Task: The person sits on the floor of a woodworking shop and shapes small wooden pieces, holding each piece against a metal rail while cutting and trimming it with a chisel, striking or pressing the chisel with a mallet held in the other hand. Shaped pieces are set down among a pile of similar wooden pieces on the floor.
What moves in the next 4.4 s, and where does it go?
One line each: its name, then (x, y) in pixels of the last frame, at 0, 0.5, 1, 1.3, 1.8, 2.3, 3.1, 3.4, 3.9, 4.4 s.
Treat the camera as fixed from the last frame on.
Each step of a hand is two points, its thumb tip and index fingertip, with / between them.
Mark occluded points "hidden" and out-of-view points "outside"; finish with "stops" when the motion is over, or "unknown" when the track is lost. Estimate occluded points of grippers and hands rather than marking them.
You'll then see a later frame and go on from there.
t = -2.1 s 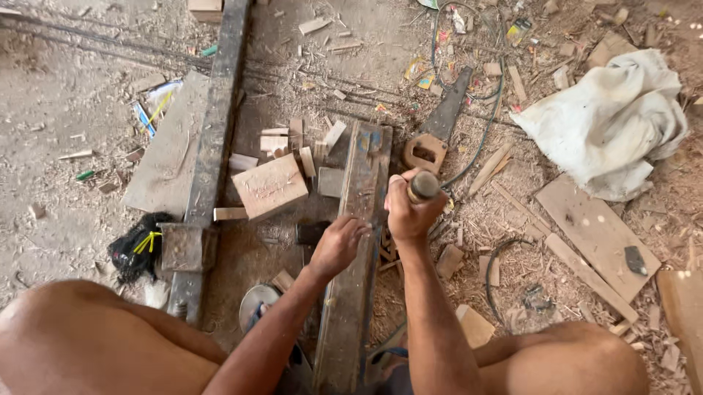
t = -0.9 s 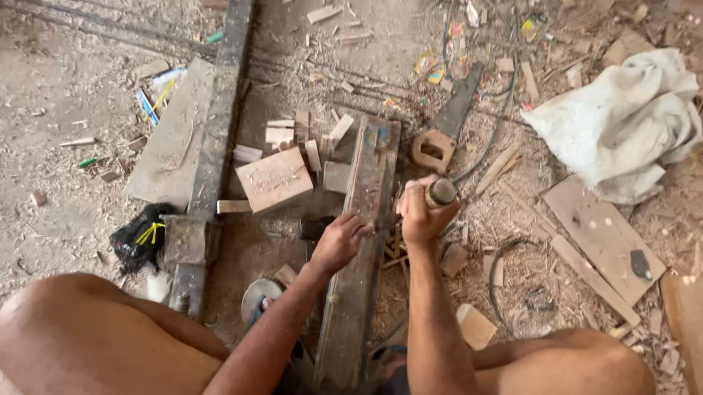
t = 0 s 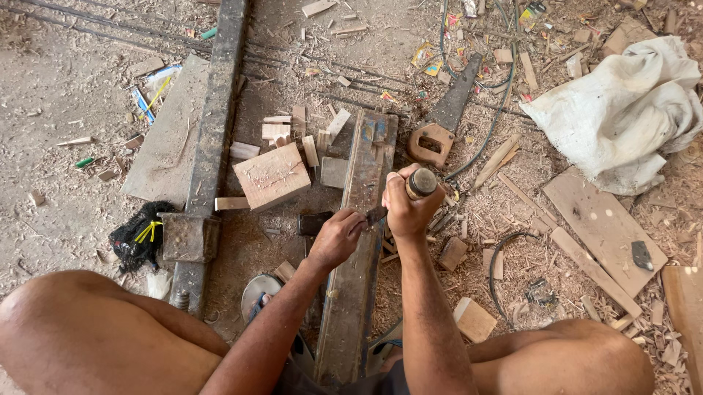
wooden-handled chisel: (409, 192) (423, 194) (418, 196) (420, 197) (415, 193) (427, 199) (397, 195) (404, 187) (395, 180) (400, 188)
right hand: (395, 175)/(390, 186) (404, 175)/(398, 187) (402, 182)/(403, 184) (401, 182)/(399, 190) (399, 185)/(396, 196) (418, 182)/(412, 193) (380, 180)/(380, 194) (389, 172)/(386, 184) (377, 167)/(374, 176) (390, 173)/(387, 183)

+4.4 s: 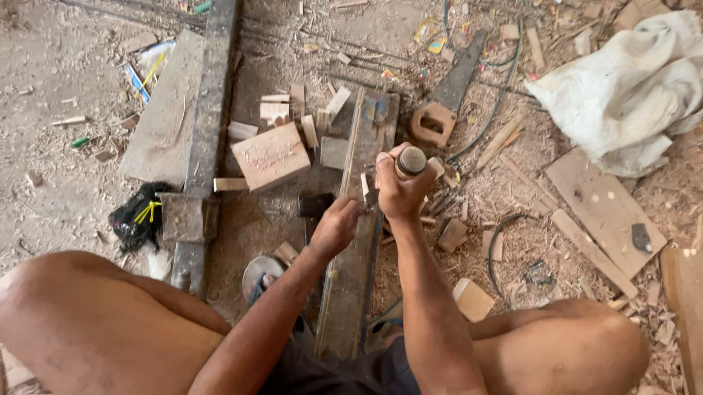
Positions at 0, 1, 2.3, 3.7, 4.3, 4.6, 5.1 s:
wooden-handled chisel: (401, 170) (416, 178) (435, 184) (423, 182) (417, 182) (398, 166) (409, 176)
right hand: (390, 155)/(387, 165) (395, 170)/(396, 175) (454, 160)/(453, 169) (416, 159)/(414, 173) (405, 163)/(402, 175) (383, 153)/(381, 167) (393, 160)/(388, 172)

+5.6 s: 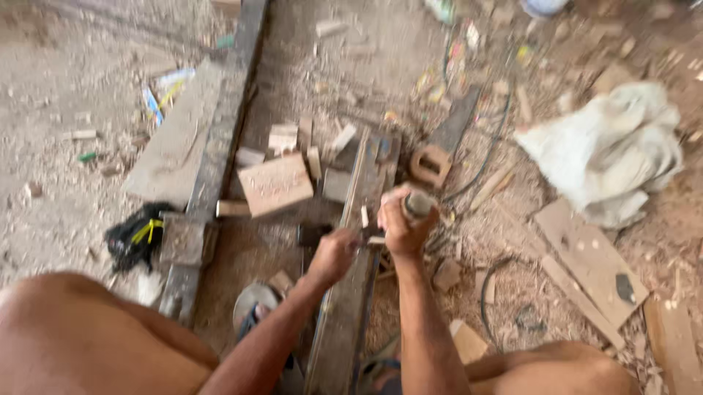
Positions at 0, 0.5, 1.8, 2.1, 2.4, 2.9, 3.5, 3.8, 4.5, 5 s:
wooden-handled chisel: (409, 210) (416, 216) (442, 223) (452, 227) (460, 233) (404, 233) (423, 232) (423, 223) (430, 222) (433, 224)
small wooden piece: hidden hidden (348, 229) (375, 231) hidden hidden hidden hidden hidden hidden
small wooden piece: (328, 153) (328, 153) (328, 153) (328, 153) (328, 153) (322, 156) (359, 232) (354, 229) (353, 221) (362, 228)
left hand: (356, 240)/(359, 239) (359, 240)/(362, 239) (341, 214)/(336, 213) (370, 239)/(371, 227) (331, 214)/(334, 209) (322, 170)/(318, 147) (348, 222)/(352, 223) (344, 237)/(341, 225) (352, 233)/(344, 227) (352, 233)/(352, 215)
right hand: (398, 197)/(391, 206) (392, 197)/(392, 209) (462, 202)/(459, 209) (475, 205)/(472, 213) (484, 208)/(483, 220) (396, 219)/(395, 228) (439, 207)/(437, 213) (433, 198)/(432, 205) (442, 197)/(439, 207) (448, 201)/(446, 209)

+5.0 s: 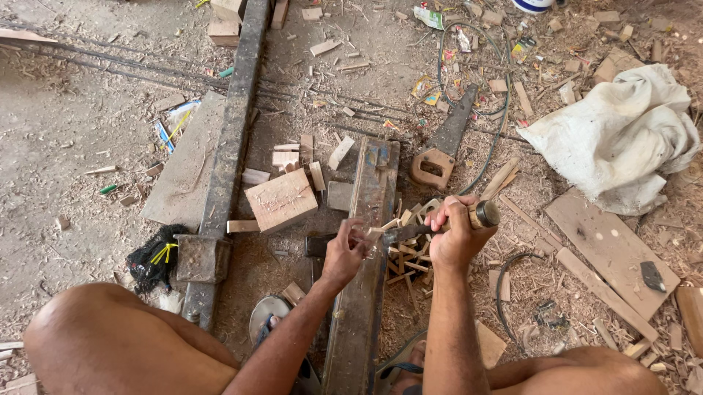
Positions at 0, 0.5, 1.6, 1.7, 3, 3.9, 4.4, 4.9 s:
wooden-handled chisel: (439, 225) (428, 223) (431, 220) (413, 220) (428, 221) (424, 219) (413, 219) (402, 219)
left hand: (364, 242)/(362, 225) (364, 251)/(364, 244) (370, 245)/(371, 246) (367, 244)/(370, 242) (370, 248)/(369, 241) (368, 246)/(368, 244) (369, 249)/(377, 245) (361, 243)/(364, 239)
right hand: (452, 201)/(451, 209) (429, 199)/(428, 208) (410, 200)/(405, 211) (405, 202)/(400, 210) (419, 203)/(414, 214) (410, 198)/(403, 209) (408, 201)/(405, 213) (393, 204)/(390, 213)

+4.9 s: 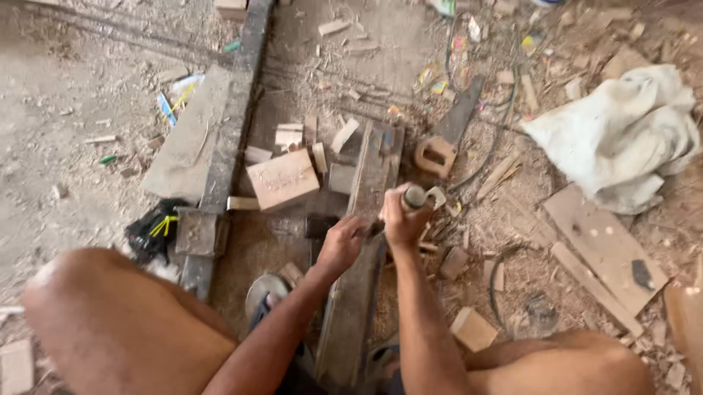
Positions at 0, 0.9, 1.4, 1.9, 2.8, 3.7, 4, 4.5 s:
wooden-handled chisel: (402, 206) (445, 227) (450, 234) (454, 218) (435, 216) (422, 210) (422, 209) (407, 203)
small flat wooden piece: (289, 137) (289, 137) (289, 137) (368, 222) (376, 226) (367, 224) stops
left hand: (359, 229)/(362, 225) (325, 174)/(324, 163) (326, 174)/(328, 167) (365, 229)/(370, 221) (367, 231)/(368, 227) (366, 235)/(367, 224) (369, 234)/(369, 224) (363, 233)/(367, 224)
right hand: (394, 190)/(390, 199) (462, 205)/(462, 211) (466, 215)/(465, 218) (477, 196)/(475, 204) (446, 193)/(440, 201) (416, 186)/(412, 199) (416, 186)/(412, 198) (397, 183)/(393, 195)

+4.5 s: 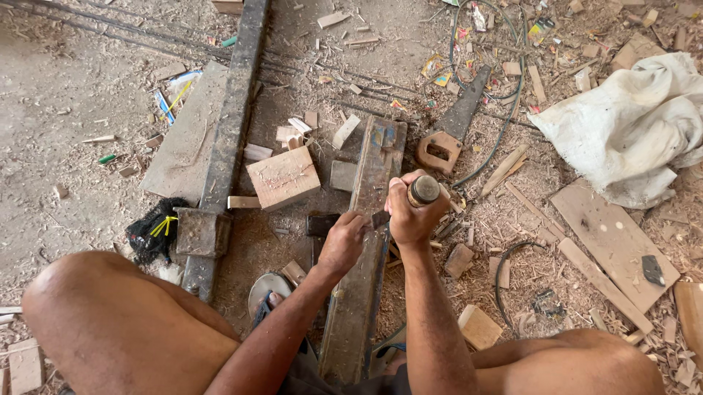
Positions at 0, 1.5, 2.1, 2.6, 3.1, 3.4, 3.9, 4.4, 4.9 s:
wooden-handled chisel: (410, 201) (428, 209) (415, 206) (421, 201) (410, 203) (399, 204) (451, 207) (432, 209) (448, 210)
small rectangular wooden block: (244, 202) (244, 202) (244, 202) (244, 202) (244, 202) (244, 202) (244, 202) (256, 196) (265, 191)
left hand: (365, 230)/(369, 221) (368, 231)/(372, 225) (369, 231)/(372, 225) (367, 232)/(373, 229) (366, 236)/(373, 233) (364, 234)/(374, 232) (374, 216)/(372, 202) (257, 198)/(255, 195) (267, 193)/(254, 190)
right hand: (399, 181)/(395, 192) (423, 187)/(416, 198) (405, 185)/(400, 197) (402, 180)/(397, 192) (398, 184)/(394, 195) (384, 189)/(383, 202) (459, 183)/(452, 195) (443, 182)/(438, 190) (458, 185)/(455, 194)

